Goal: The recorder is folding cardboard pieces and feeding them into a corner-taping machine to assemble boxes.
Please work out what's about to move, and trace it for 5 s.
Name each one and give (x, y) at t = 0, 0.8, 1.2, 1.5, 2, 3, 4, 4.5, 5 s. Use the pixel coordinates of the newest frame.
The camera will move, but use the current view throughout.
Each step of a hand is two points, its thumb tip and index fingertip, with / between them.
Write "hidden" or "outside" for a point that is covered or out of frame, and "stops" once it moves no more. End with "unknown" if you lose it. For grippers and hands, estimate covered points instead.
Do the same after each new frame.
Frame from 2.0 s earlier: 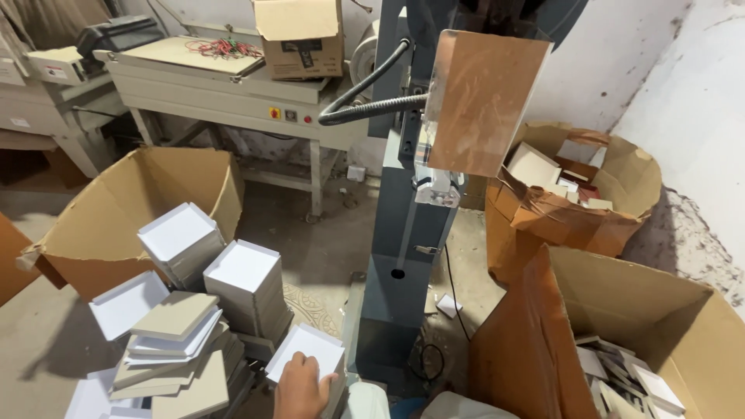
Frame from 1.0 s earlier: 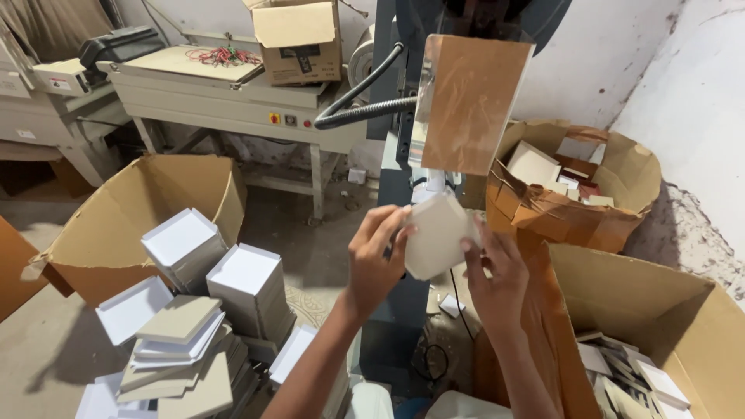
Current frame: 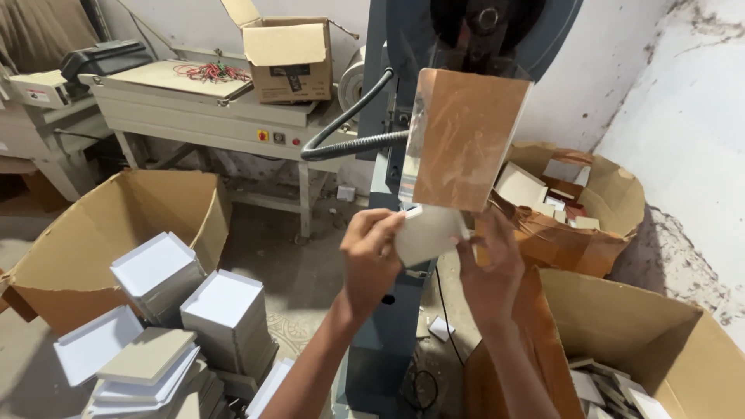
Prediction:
grey and white cardboard tray: (431, 234) (439, 234) (421, 234) (423, 236) (423, 236) (451, 302) hidden hidden hidden
grey and white cardboard tray: (274, 386) (274, 386) (274, 386) (274, 386) (274, 386) (274, 386) (288, 395) (413, 304) (417, 233)
left hand: (396, 229)/(405, 217) (416, 239)/(430, 231) (391, 225)/(399, 211) (392, 227)/(400, 215) (392, 225)/(396, 211) (397, 304)/(399, 293) outside (373, 298)/(370, 288) (382, 229)/(396, 205)
right hand: (459, 239)/(470, 210) (458, 245)/(466, 221) (449, 237)/(449, 220) (454, 241)/(456, 222) (444, 243)/(455, 214) (503, 306)/(500, 300) unknown

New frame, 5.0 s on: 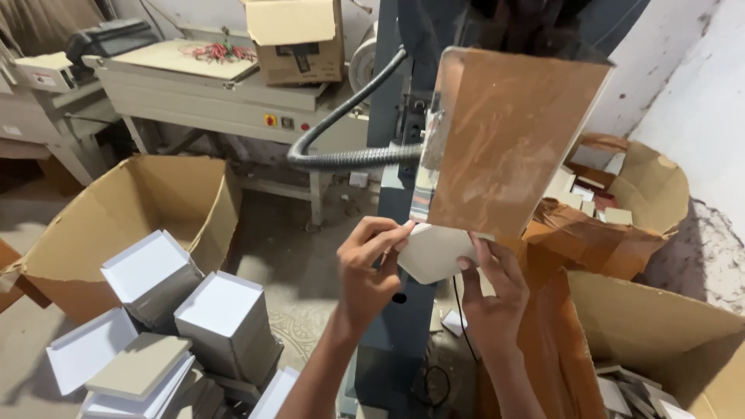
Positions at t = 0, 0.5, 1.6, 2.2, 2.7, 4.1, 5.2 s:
grey and white cardboard tray: (435, 251) (453, 252) (439, 259) (447, 255) (439, 258) outside outside
left hand: (393, 246)/(410, 220) (417, 255)/(433, 241) (404, 245)/(414, 229) (410, 255)/(426, 238) (405, 247)/(414, 234) outside outside
right hand: (461, 261)/(469, 236) (470, 270)/(482, 244) (467, 265)/(471, 240) (470, 258)/(480, 232) (466, 261)/(474, 236) outside outside

